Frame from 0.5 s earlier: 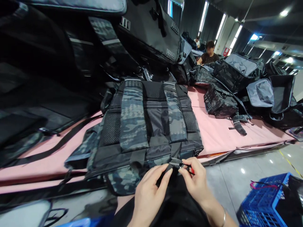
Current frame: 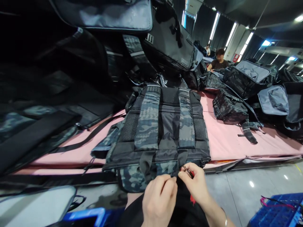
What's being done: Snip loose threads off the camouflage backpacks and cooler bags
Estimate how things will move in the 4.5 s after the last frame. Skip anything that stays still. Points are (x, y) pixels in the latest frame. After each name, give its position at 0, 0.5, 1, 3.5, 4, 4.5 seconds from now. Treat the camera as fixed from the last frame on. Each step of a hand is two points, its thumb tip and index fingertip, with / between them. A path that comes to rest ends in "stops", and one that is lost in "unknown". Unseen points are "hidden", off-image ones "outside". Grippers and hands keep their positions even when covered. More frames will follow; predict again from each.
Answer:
red-handled thread snips: (190, 180) (189, 178) (188, 176) (207, 173) (210, 170) (206, 171)
left hand: (171, 180)/(175, 183) (170, 179)/(170, 173) (171, 179)/(172, 175) unknown

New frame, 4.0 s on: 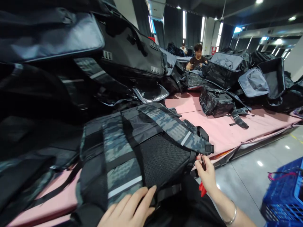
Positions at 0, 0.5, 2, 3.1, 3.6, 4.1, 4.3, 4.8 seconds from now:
camouflage backpack: (140, 154) (142, 157) (141, 162) (143, 158) (152, 153) (145, 158) (142, 159) (141, 161)
red-handled thread snips: (203, 170) (196, 174) (178, 195) (213, 155) (156, 213) outside outside outside
right hand: (195, 162)/(195, 161) (187, 169)/(192, 173) (163, 187)/(175, 189) (204, 148)/(202, 144) (159, 213)/(140, 212) outside outside outside

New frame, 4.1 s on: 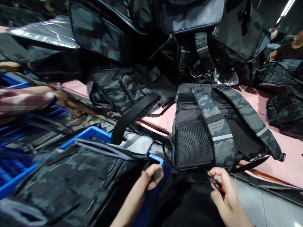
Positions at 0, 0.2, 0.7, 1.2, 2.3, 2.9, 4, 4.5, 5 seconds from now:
camouflage backpack: (215, 126) (215, 126) (213, 126) (212, 125) (211, 126) (213, 126) hidden hidden (201, 124)
red-handled thread snips: (216, 183) (213, 185) (202, 186) (201, 185) (201, 186) (208, 190) (209, 189) (225, 184) (237, 181)
left hand: (155, 169)/(163, 178) (177, 182)/(176, 186) (186, 187)/(182, 181) (182, 183)/(178, 176) (183, 183)/(183, 176) (188, 189)/(185, 186) unknown
right hand: (212, 185)/(208, 175) (207, 189)/(204, 182) (199, 192)/(198, 183) (199, 191)/(198, 183) (198, 192)/(199, 181) (202, 195)/(204, 184) (207, 195)/(206, 184) unknown

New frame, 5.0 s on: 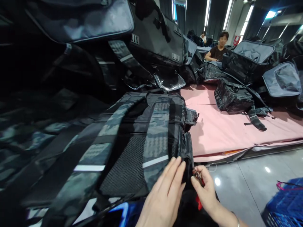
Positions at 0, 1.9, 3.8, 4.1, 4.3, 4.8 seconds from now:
camouflage backpack: (135, 148) (132, 160) hidden hidden hidden (135, 155)
red-handled thread snips: (199, 180) (194, 182) (179, 209) (184, 196) (177, 193) (180, 198)
left hand: (179, 188)/(179, 168) (136, 218)/(145, 213) unknown
right hand: (191, 177)/(193, 175) (190, 185)/(189, 174) outside/(169, 210) (168, 202)/(178, 209) (166, 205)/(172, 199) (183, 205)/(177, 198)

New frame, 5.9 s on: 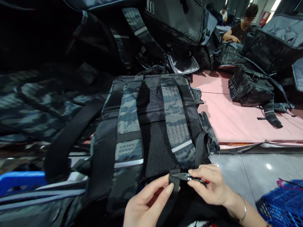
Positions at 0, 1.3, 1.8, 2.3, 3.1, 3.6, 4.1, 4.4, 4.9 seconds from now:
camouflage backpack: (150, 130) (151, 130) (159, 117) (166, 114) (176, 110) stops
red-handled thread snips: (191, 178) (193, 176) (222, 164) (216, 151) (212, 158) (211, 158) (213, 158) (212, 160) (212, 155)
right hand: (191, 183)/(187, 179) (190, 182)/(190, 176) (216, 157)/(214, 155) (214, 150)/(213, 149) (210, 158)/(209, 156) (209, 157)/(208, 155) (211, 157)/(210, 156) (209, 159)/(209, 158) (209, 153)/(208, 152)

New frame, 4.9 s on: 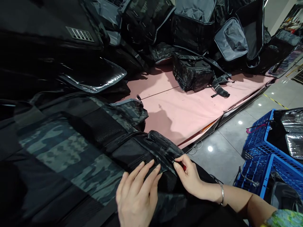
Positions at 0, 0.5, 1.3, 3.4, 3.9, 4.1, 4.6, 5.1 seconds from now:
camouflage backpack: (77, 163) (75, 165) (72, 164) outside (59, 221) (54, 218) outside outside
red-handled thread snips: (180, 164) (186, 151) (201, 123) (182, 162) (184, 165) (183, 160) (189, 173) (189, 174)
right hand: (176, 165)/(176, 164) (182, 151)/(180, 147) (199, 113)/(199, 122) (173, 159)/(180, 158) (174, 161)/(177, 162) (173, 163)/(177, 165) (178, 171)/(182, 173) (178, 171)/(181, 172)

